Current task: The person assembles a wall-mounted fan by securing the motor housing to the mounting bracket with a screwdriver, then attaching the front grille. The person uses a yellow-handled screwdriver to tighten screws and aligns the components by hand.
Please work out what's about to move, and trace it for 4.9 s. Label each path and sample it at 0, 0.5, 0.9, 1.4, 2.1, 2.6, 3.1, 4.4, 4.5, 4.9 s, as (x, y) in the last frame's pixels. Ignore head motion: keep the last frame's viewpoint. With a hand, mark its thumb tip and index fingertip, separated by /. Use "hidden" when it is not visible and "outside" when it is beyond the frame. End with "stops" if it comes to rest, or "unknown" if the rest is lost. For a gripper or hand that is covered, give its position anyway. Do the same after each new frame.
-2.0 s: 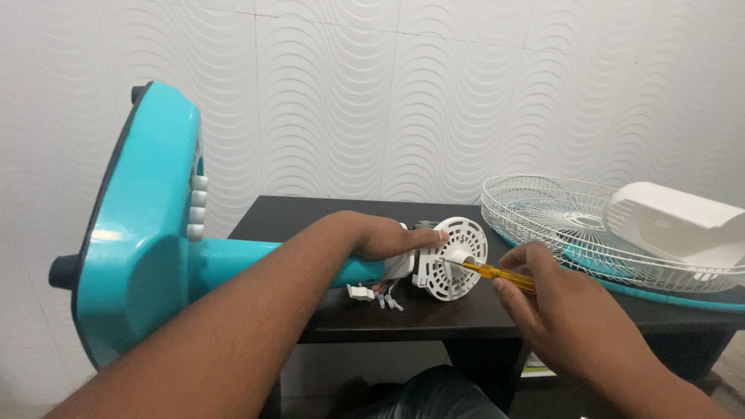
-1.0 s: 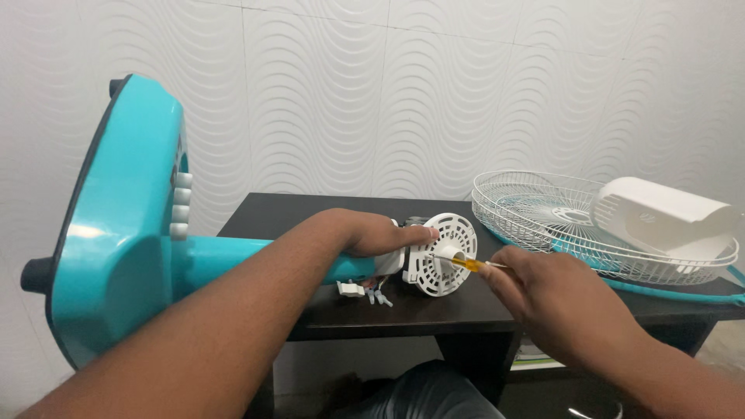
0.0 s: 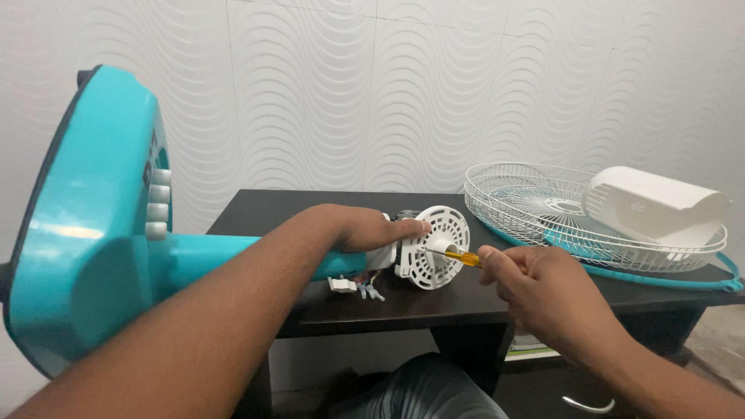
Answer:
yellow-handled screwdriver: (470, 258) (486, 276) (483, 259) (474, 257) (475, 257) (473, 258) (460, 262) (459, 259) (458, 259) (522, 257)
left hand: (433, 231)/(394, 236) (433, 231)/(394, 236) (435, 232)/(395, 243) (439, 232)/(397, 242) (435, 232)/(396, 241) (436, 233)/(395, 239) (432, 231)/(393, 239) (429, 232)/(391, 254) (430, 233)/(393, 248) (432, 243)/(392, 235)
right hand: (485, 251)/(487, 290) (492, 282)/(490, 274) (491, 259)/(496, 264) (478, 250)/(486, 255) (481, 252)/(489, 256) (478, 257)/(486, 253) (464, 272)/(484, 269) (462, 251)/(475, 282) (459, 256)/(478, 283) (533, 266)/(537, 288)

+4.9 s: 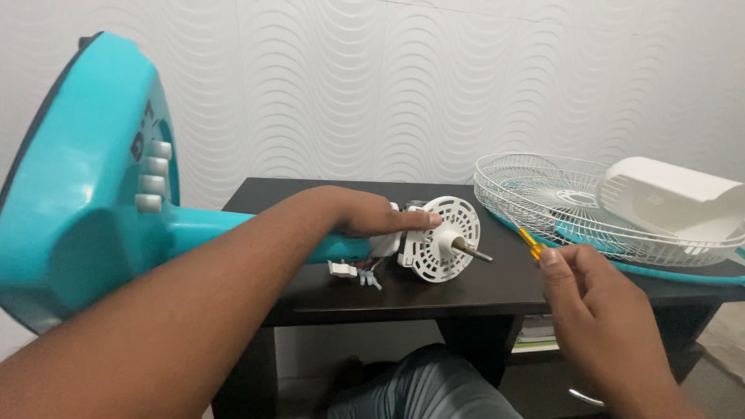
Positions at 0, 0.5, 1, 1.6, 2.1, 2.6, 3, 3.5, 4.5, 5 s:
teal fan body with motor: (191, 233) (198, 197) (219, 180) (245, 150) (256, 152) (260, 142) stops
yellow-handled screwdriver: (534, 246) (558, 280) (563, 279) (507, 228) (498, 251) (488, 246) (513, 256) (510, 273) stops
left hand: (440, 231)/(398, 223) (432, 254)/(382, 230) (416, 272)/(395, 216) (417, 246)/(409, 182) (413, 232)/(432, 158) (399, 214)/(415, 174) (393, 211)/(411, 178) (419, 264)/(425, 157) (431, 160)/(422, 148) (435, 161)/(421, 160)
right hand: (546, 255)/(549, 278) (560, 287)/(554, 309) (535, 278)/(538, 295) (486, 215)/(476, 244) (455, 262)/(474, 231) (448, 270)/(480, 224) (498, 261)/(518, 229) (469, 269)/(508, 227) (450, 240)/(494, 198) (409, 238)/(445, 193)

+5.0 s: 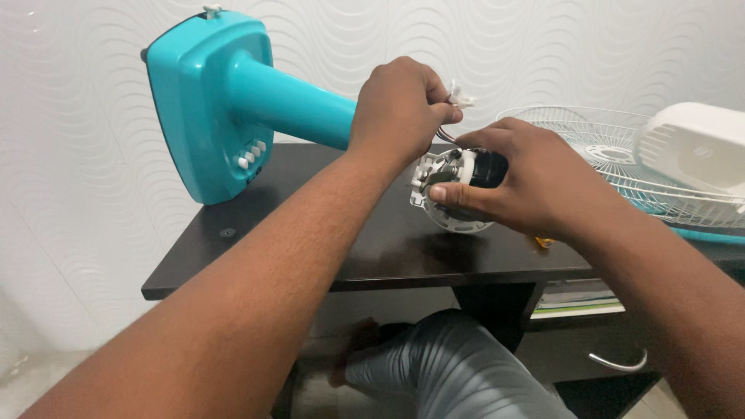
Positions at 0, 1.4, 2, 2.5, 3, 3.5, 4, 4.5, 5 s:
white plastic motor cover: (696, 149) (696, 149) (696, 149) (696, 149) (737, 153) outside (622, 162) (535, 218) (507, 212)
left hand: (459, 116)/(443, 116) (455, 148)/(464, 139) (457, 223)/(461, 141) (463, 230)/(461, 141) (465, 231)/(463, 144) (463, 231)/(460, 146) (447, 215)/(460, 149) (435, 164)/(444, 157) (488, 89)/(447, 143)
right hand: (431, 200)/(469, 152) (452, 218)/(473, 129) (474, 200)/(505, 115) outside (731, 143)/(728, 180) (722, 94)/(730, 83) (565, 255)/(669, 130) (535, 283)/(622, 214) (499, 256)/(578, 223)

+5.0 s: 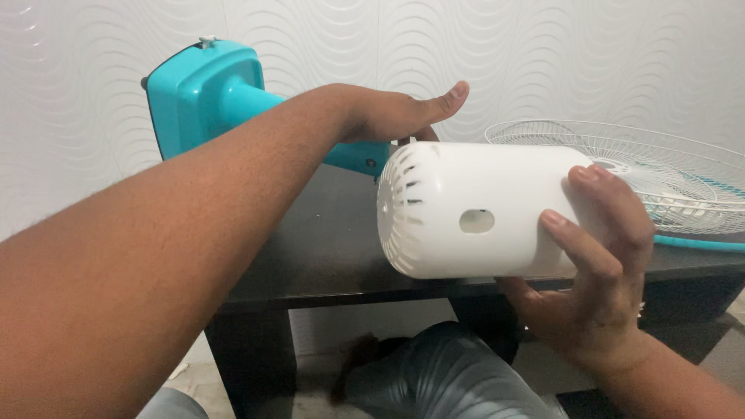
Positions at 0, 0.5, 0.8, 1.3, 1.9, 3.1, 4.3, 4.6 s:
teal fan body with motor: (258, 107) (256, 105) (251, 106) (243, 105) (244, 100) (239, 103) (237, 90) (275, 119)
white plastic motor cover: (487, 211) (470, 225) (461, 211) (511, 217) (603, 156) (501, 194) (463, 174) (470, 174)
left hand: (468, 99)/(434, 151) (472, 111)/(438, 159) (471, 109)/(432, 155) (389, 169)/(433, 157) (375, 188)/(436, 161) (445, 137)/(431, 152) (409, 140)/(379, 127) (361, 183)/(368, 138)
right hand: (483, 255)/(549, 218) (467, 290)/(517, 235) (464, 282)/(503, 196) (523, 293)/(585, 172) (520, 257)/(574, 186) (496, 247)/(523, 164) (473, 244)/(497, 133) (480, 239)/(515, 139)

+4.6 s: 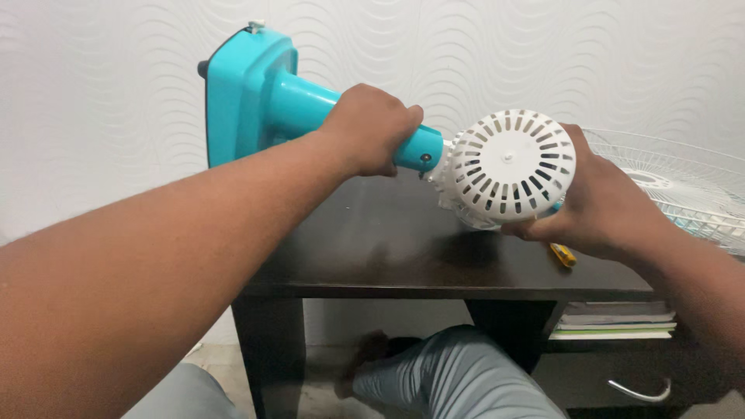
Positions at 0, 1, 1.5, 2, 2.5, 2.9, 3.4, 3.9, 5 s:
teal fan body with motor: (307, 107) (295, 145) (292, 159) (252, 128) (276, 145) (274, 151) (275, 153) (262, 154) (245, 156)
white plastic motor cover: (509, 168) (510, 141) (483, 168) (477, 157) (471, 154) (468, 154) (464, 156) (471, 190) (476, 215)
left hand: (387, 176)/(398, 130) (359, 187)/(374, 146) (351, 200)/(363, 169) (360, 196)/(381, 165) (392, 216)/(425, 158) (422, 197)/(421, 174) (423, 202)/(430, 154) (397, 209)/(426, 171) (416, 223)/(422, 203)
right hand: (506, 238)/(549, 138) (522, 206)/(539, 153) (509, 227)/(537, 151) (498, 207)/(508, 167) (495, 191)/(496, 192) (500, 194)/(495, 207) (496, 200)/(506, 198) (480, 250)/(509, 176) (448, 230)/(522, 153)

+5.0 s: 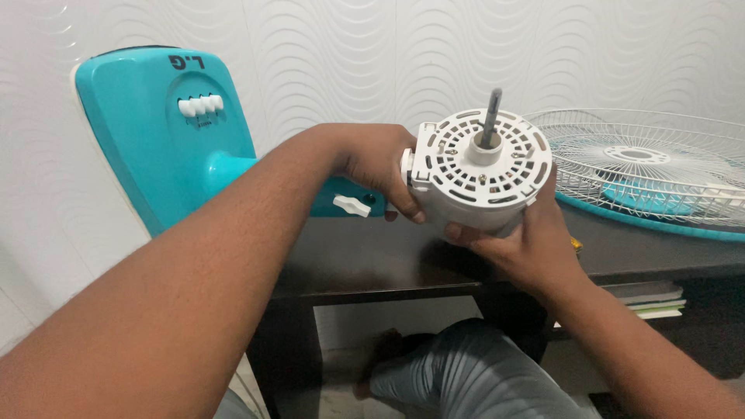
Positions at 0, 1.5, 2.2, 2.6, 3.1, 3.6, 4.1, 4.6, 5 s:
teal fan body with motor: (235, 170) (246, 179) (232, 174) (235, 183) (231, 183) (230, 190) (219, 174) (219, 173) (228, 172)
left hand: (416, 226)/(421, 204) (521, 159)/(464, 100) (531, 80)/(480, 111) (498, 72)/(475, 86) (490, 84)/(471, 96) (498, 82)/(478, 101) (451, 171)/(443, 121) (442, 157)/(435, 115) (443, 153)/(440, 126)
right hand: (450, 230)/(521, 145) (472, 187)/(518, 144) (485, 157)/(506, 140) (478, 167)/(508, 147) (473, 170)/(505, 149) (484, 168)/(515, 133) (485, 161)/(531, 111) (458, 161)/(537, 100) (461, 154)/(524, 114)

